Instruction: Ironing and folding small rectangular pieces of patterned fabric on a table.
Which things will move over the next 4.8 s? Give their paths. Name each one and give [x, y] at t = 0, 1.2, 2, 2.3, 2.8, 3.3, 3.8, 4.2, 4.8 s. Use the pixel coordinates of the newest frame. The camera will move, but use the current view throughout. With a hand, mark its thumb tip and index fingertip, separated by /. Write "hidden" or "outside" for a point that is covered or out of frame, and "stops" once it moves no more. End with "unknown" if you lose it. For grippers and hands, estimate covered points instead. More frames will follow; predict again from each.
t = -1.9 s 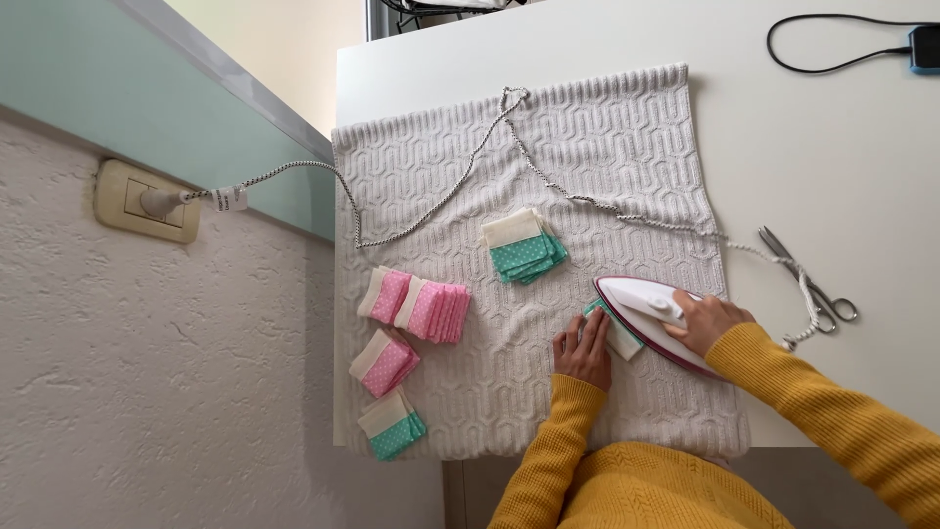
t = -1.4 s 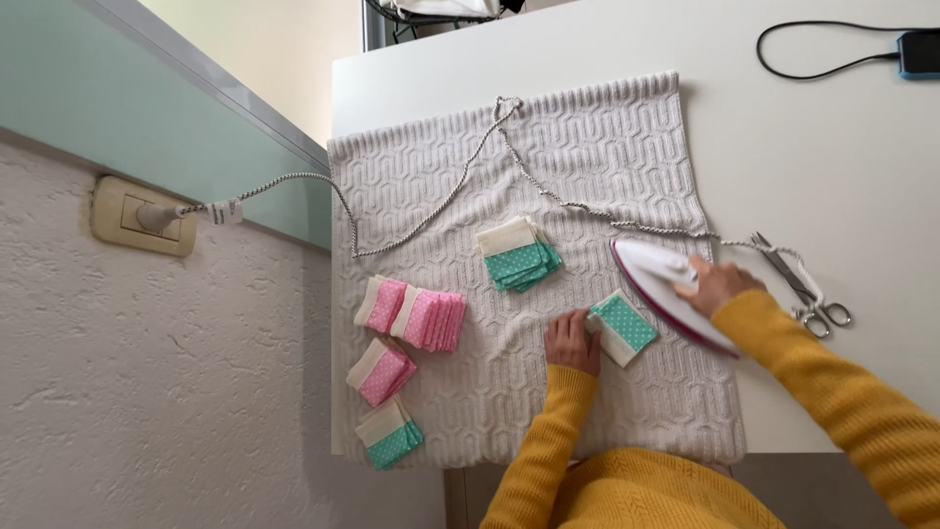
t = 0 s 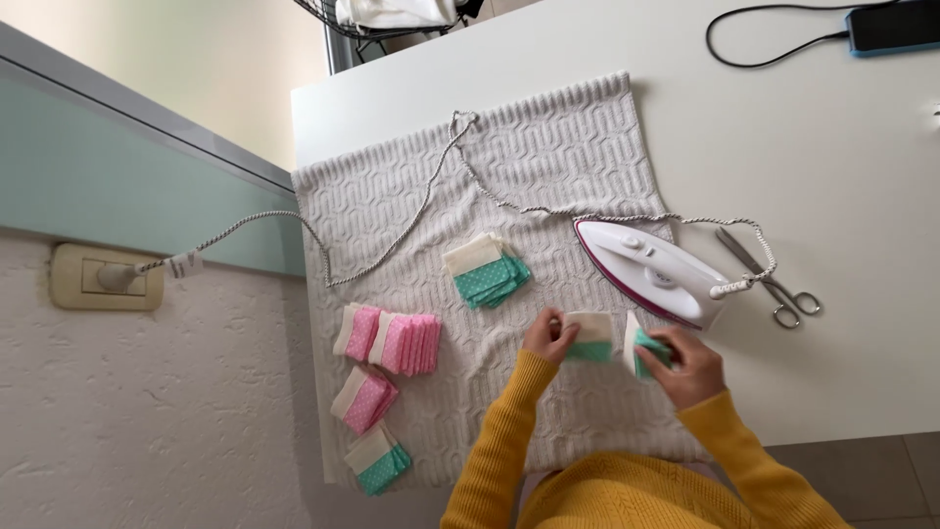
teal dotted and cream fabric piece: [646, 348] [559, 359] hidden hidden hidden hidden hidden hidden hidden
teal dotted and cream fabric piece: [479, 267] [479, 267] [545, 344] [556, 354] [553, 354] [553, 354] [553, 354] [553, 354] hidden
teal dotted and cream fabric piece: hidden hidden [476, 252] [476, 252] [480, 261] [480, 261] [472, 262] [497, 289] [553, 360]
left hand: [576, 326]/[565, 322] [484, 295]/[474, 284] [526, 326]/[514, 314] [530, 340]/[511, 319] [485, 282]/[476, 268] [481, 278]/[476, 273] [453, 291]/[452, 275] [423, 321]/[435, 298] [534, 353]/[526, 332]
right hand: [638, 353]/[646, 339] [572, 337]/[575, 308] [559, 346]/[560, 305] [566, 350]/[571, 325] [566, 349]/[577, 318] [528, 280]/[530, 279] [485, 253]/[499, 246] [495, 308]/[501, 303] [574, 356]/[583, 349]

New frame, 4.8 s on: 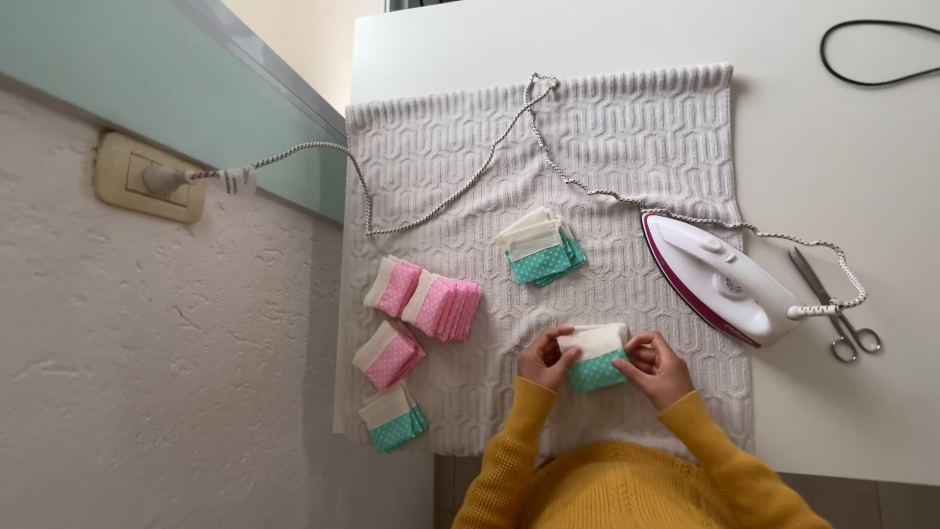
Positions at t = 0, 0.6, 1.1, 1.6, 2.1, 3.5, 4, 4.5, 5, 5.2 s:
teal dotted and cream fabric piece: [538, 254] [538, 254] [542, 248] [600, 359] [600, 360] hidden hidden hidden hidden hidden
teal dotted and cream fabric piece: hidden hidden hidden [535, 245] [540, 248] [585, 348] [603, 357] [600, 364] stops
left hand: [577, 349]/[570, 325] [540, 283]/[533, 270] [540, 256]/[532, 248] [592, 341]/[578, 330] [530, 243]/[507, 223] [572, 340]/[567, 334] [585, 341]/[566, 329] [522, 245]/[509, 234] [527, 235]/[518, 235] [529, 238]/[512, 229]
right hand: [618, 359]/[628, 353] [623, 354]/[645, 342] [627, 329]/[646, 309] [612, 364]/[625, 328] [618, 363]/[644, 319] [674, 374]/[671, 366] [621, 353]/[641, 323] [633, 355]/[658, 318] [635, 346]/[650, 314] [636, 346]/[650, 316]

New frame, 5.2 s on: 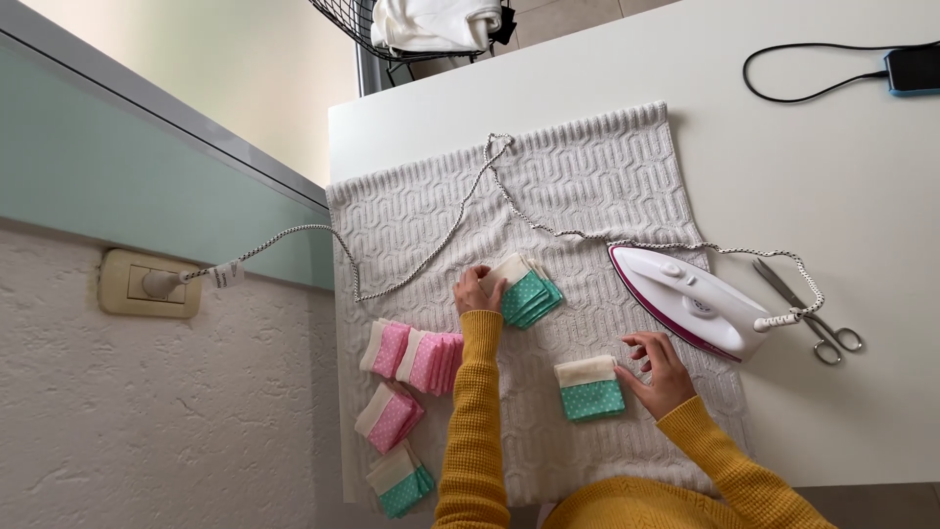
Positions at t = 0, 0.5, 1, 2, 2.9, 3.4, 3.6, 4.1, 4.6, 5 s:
bunch of teal and cream fabric pieces: [523, 291] [525, 294] [565, 342] [577, 374] [586, 378] [597, 398] [604, 395] [593, 399] [592, 397] [595, 391]
left hand: [504, 279]/[487, 273] [512, 285]/[496, 282] [551, 332]/[542, 325] [553, 364]/[564, 347] [565, 386]/[564, 363] [588, 381]/[570, 341] [588, 387]/[566, 357] [566, 397]/[572, 396] [559, 389]/[572, 387] [591, 392]/[593, 368]
right hand: [617, 372]/[625, 340] [612, 365]/[620, 336] [572, 338]/[579, 313] [606, 363]/[608, 355] [604, 365]/[611, 361] [611, 382]/[612, 355] [619, 385]/[620, 376] [622, 400]/[612, 394] [620, 410]/[609, 401] [632, 402]/[616, 394]

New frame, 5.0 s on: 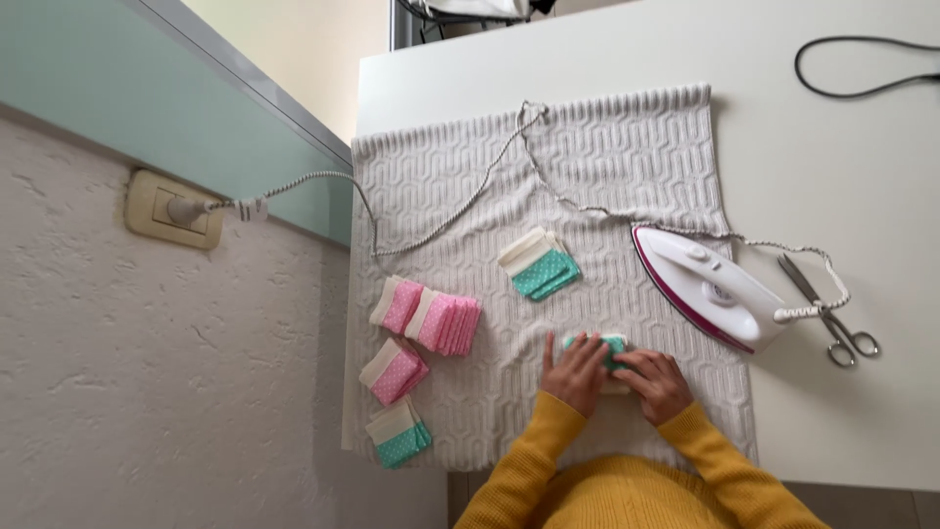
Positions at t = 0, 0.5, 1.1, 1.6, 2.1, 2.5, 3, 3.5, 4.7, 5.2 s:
bunch of teal and cream fabric pieces: [539, 264] [535, 270] [588, 321] [597, 353] [585, 344] [585, 346] [591, 347] [595, 363] [606, 376] [606, 376]
bunch of teal and cream fabric pieces: hidden hidden [542, 270] [542, 270] [542, 270] [542, 270] [542, 270] [542, 270] [547, 269] [562, 321]
left hand: [594, 365]/[599, 341] [520, 271]/[494, 263] [572, 333]/[565, 310] [576, 354]/[569, 341] [555, 346]/[563, 334] [550, 349]/[561, 340] [567, 349]/[573, 338] [579, 358]/[573, 348] [556, 265]/[539, 253] [563, 330]/[554, 312]
right hand: [634, 379]/[618, 369] [635, 370]/[622, 364] [608, 319]/[601, 311] [604, 357]/[605, 329] [622, 351]/[627, 335] [621, 352]/[626, 337] [608, 350]/[621, 324] [610, 362]/[619, 342] [613, 354]/[628, 334] [597, 327]/[597, 313]

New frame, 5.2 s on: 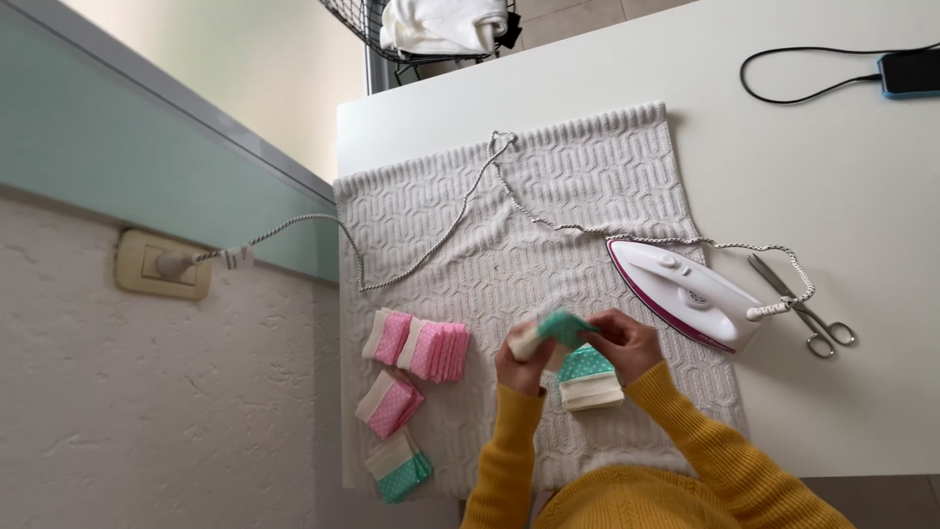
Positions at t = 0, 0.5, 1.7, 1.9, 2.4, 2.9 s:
bunch of teal and cream fabric pieces: [548, 334] [566, 383] [587, 383] [589, 387] [607, 395] [756, 437]
left hand: [550, 342]/[539, 326] [550, 370]/[541, 362] [578, 389]/[546, 366] [588, 388]/[548, 367] [599, 399]/[579, 391] [659, 413]/[653, 377]
right hand: [582, 337]/[581, 323] [615, 345]/[614, 336] [600, 381]/[613, 340] [601, 382]/[621, 338] [615, 400]/[628, 349] [768, 444]/[786, 407]

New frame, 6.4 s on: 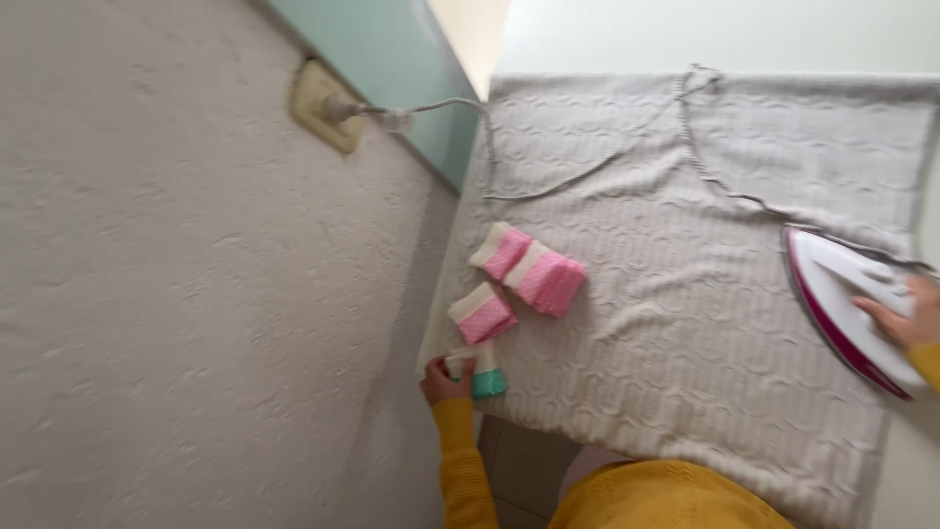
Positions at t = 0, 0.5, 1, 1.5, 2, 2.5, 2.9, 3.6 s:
white and magenta iron: [859, 309] [909, 232] [807, 311] [777, 300] [733, 344] [695, 346] [682, 334] [668, 329]
braided iron cord: [689, 140] [617, 137] [646, 136] [638, 135] [629, 134] [632, 134] [627, 134] [621, 138]
small stack of teal and cream fabric: [477, 370] [436, 394] [602, 323] [592, 320] stops
teal dotted and cream fabric piece: hidden hidden hidden [657, 352] [661, 324] [661, 324] hidden hidden
left hand: [477, 360]/[444, 357] [432, 399]/[420, 397] [588, 314]/[577, 300] [652, 331]/[640, 320] [648, 351]/[660, 342] [629, 376]/[640, 370] [625, 397]/[621, 403] [625, 397]/[621, 403]
right hand: [865, 305]/[906, 300] [929, 231]/outside [813, 317]/[846, 300] [774, 302]/[817, 288] [737, 348]/[763, 346] [690, 346]/[720, 345] [677, 334]/[706, 333] [669, 329]/[693, 334]

